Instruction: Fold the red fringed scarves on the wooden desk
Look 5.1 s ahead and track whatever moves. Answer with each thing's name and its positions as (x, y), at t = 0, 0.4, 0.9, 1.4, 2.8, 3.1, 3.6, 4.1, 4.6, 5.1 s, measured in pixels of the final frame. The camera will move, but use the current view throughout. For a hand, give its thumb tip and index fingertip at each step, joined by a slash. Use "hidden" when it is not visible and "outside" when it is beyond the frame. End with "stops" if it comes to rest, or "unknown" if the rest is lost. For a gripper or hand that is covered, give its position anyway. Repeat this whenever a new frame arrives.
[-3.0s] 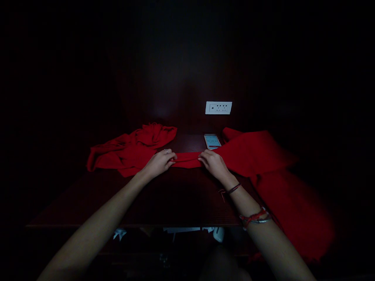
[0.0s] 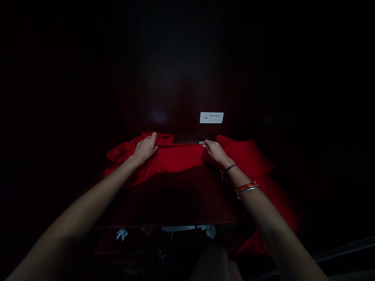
red fringed scarf: (180, 157) (176, 157) (166, 138) (174, 170) (177, 173) (179, 174) (188, 172) (192, 171) (186, 167) (188, 165)
left hand: (157, 147)/(157, 140) (139, 154)/(140, 149) (107, 120)/(113, 115) (158, 163)/(158, 156) (136, 184)/(139, 187) (159, 167)/(158, 167) (175, 176)/(177, 166) (188, 177)/(188, 166) (191, 185)/(195, 176) (192, 178)/(193, 178)
right hand: (204, 146)/(203, 147) (205, 146)/(204, 147) (208, 147)/(206, 148) (202, 177)/(200, 178) (206, 182)/(205, 184) (208, 179)/(205, 176) (213, 185)/(213, 176) (219, 184)/(214, 179) stops

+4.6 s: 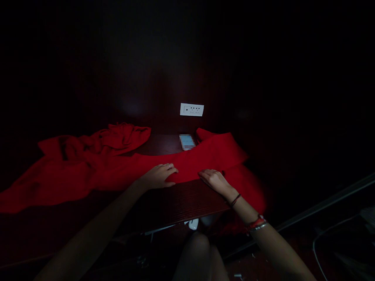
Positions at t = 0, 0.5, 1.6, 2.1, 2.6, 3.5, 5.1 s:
red fringed scarf: (167, 162) (169, 161) (166, 169) (161, 170) (157, 169) (145, 151) (158, 169)
left hand: (173, 181)/(178, 172) (174, 174)/(176, 174) (164, 166)/(160, 158) (154, 159)/(151, 153) (152, 147)/(153, 149) (70, 130)/(70, 135) unknown
right hand: (202, 177)/(198, 175) (201, 176)/(198, 173) (185, 156)/(182, 154) (173, 161)/(173, 154) (174, 155)/(175, 155) (194, 139)/(196, 143) (178, 178)/(174, 173)

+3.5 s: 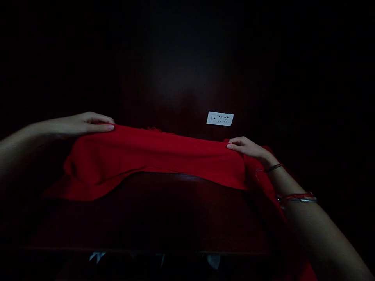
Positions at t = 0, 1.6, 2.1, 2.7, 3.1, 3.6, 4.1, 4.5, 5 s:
red fringed scarf: (173, 154) (183, 177) (186, 180) (189, 182) (187, 181) (189, 179) (187, 181) (193, 179) (194, 180)
right hand: (228, 146)/(229, 152) (205, 191)/(200, 185) (210, 190)/(208, 191) (205, 189)/(200, 174) (201, 185)/(197, 170) (215, 180)/(213, 170) (204, 183)/(200, 170) (235, 188)/(231, 172) (243, 201)/(235, 192)

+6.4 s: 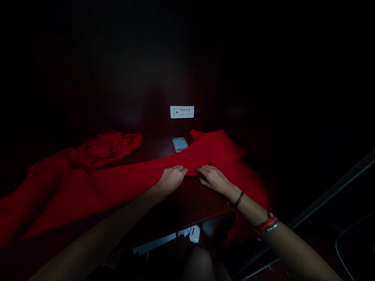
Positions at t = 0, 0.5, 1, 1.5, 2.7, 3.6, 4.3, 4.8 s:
red fringed scarf: (155, 175) (154, 176) (160, 177) (152, 176) (142, 178) (160, 158) (201, 168) (190, 177)
left hand: (181, 175)/(184, 174) (181, 176)/(185, 177) (166, 170)/(165, 166) (143, 173)/(145, 164) (143, 162)/(145, 160) (166, 130)/(169, 125) (223, 126)/(225, 124) (202, 159)/(205, 151)
right hand: (200, 178)/(195, 172) (202, 173)/(201, 174) (193, 179)/(188, 176) (170, 187)/(169, 173) (150, 192)/(148, 191) (186, 154)/(178, 150) (246, 145)/(240, 146) (239, 146)/(237, 147)

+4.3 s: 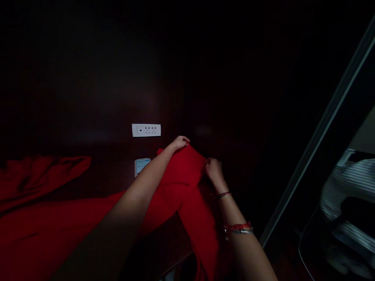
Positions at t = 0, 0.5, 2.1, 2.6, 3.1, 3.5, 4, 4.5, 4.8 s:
red fringed scarf: (164, 195) (144, 212) (101, 223) (102, 226) (105, 230) (121, 216) (119, 213) (116, 216) (116, 218)
left hand: (188, 145)/(190, 142) (159, 187)/(165, 175) unknown
right hand: (209, 165)/(204, 165) (202, 166)/(201, 167) (146, 210)/(146, 209) (153, 218)/(153, 217) (179, 187)/(178, 187) (184, 197)/(179, 193) (187, 196)/(186, 194) (162, 187)/(161, 170) (166, 176)/(169, 162)

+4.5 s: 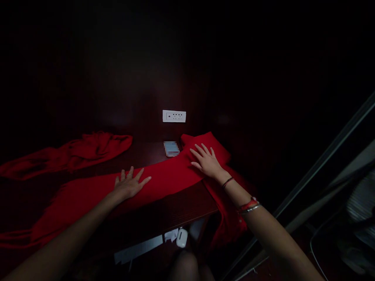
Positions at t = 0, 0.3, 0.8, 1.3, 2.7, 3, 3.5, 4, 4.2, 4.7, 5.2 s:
red fringed scarf: (159, 179) (158, 181) (155, 183) (152, 171) (166, 165) (168, 153) (205, 153) (202, 150) (203, 150) (201, 145) (201, 112)
left hand: (149, 178)/(142, 169) (137, 182)/(134, 173) (125, 173)/(126, 170) unknown
right hand: (193, 163)/(192, 150) (194, 156)/(195, 145) (197, 139)/(196, 140) (203, 134)/(203, 136) (160, 180)/(157, 179) (192, 149)/(183, 145) (225, 147)/(225, 150) (207, 169)/(200, 153) (200, 174)/(194, 159) (201, 153)/(197, 150) (209, 97)/(206, 94)

